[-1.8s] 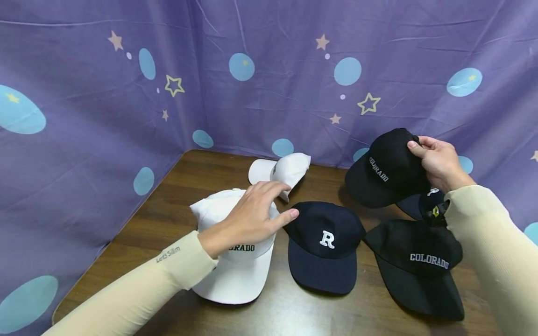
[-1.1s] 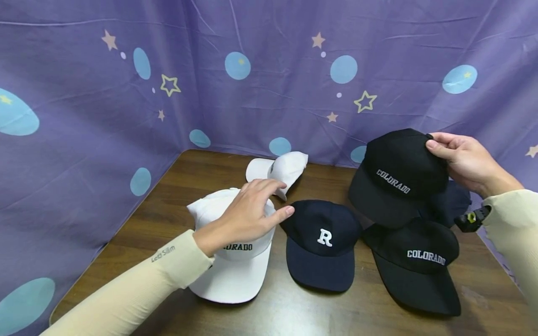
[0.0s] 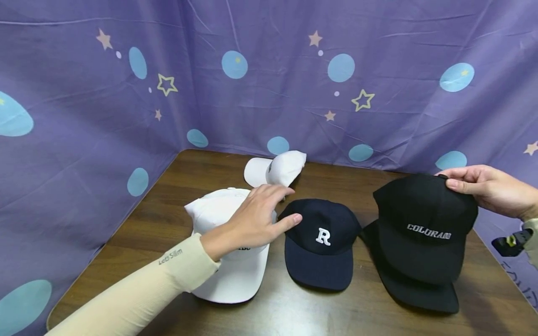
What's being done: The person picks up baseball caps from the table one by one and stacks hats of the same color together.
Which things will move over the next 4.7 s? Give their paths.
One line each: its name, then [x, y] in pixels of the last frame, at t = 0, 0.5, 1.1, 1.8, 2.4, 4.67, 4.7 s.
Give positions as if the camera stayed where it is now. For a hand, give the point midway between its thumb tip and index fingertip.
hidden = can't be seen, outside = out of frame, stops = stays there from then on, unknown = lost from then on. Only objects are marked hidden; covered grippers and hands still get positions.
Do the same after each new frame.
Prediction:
black COLORADO cap: [425, 226] [424, 244] [416, 261] [415, 259] [416, 262] [411, 266] [411, 266]
right hand: [433, 183] [429, 199] [411, 214] [406, 215] [408, 219] unknown

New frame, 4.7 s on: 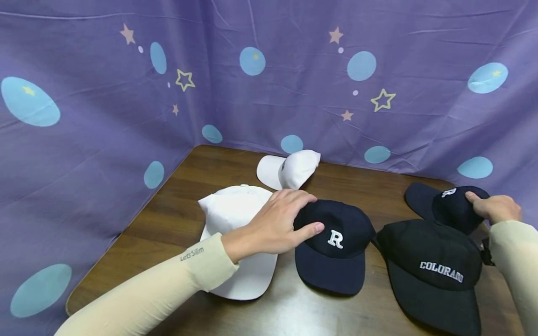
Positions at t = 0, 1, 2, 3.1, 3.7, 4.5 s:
navy cap with white R: hidden hidden [438, 172] [392, 190] [364, 210] [344, 229]
left hand: [313, 212] [309, 208] [299, 196] [287, 190] stops

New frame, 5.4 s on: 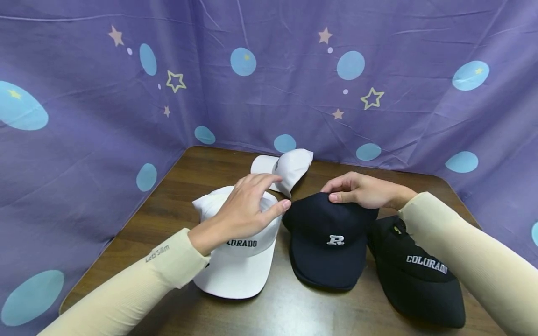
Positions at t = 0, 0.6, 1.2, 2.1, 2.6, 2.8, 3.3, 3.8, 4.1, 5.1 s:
right hand: [319, 199] [318, 206] [315, 205] [330, 193] [343, 194] [348, 194] [355, 196] [362, 198] [366, 199] [368, 201]

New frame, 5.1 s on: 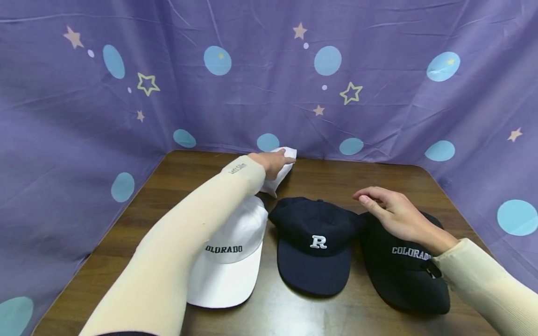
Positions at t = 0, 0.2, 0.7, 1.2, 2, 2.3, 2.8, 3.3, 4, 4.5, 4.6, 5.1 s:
white COLORADO cap: [277, 175] [279, 175] [277, 179] [250, 164] [265, 182] [262, 174] [253, 167] [246, 155] [234, 138] [229, 147] [229, 146] [225, 156]
left hand: [278, 167] [276, 173] [272, 177] [274, 175] [269, 166] [266, 151] [254, 142] [253, 125] [245, 95] [243, 96] [244, 95] [247, 93]

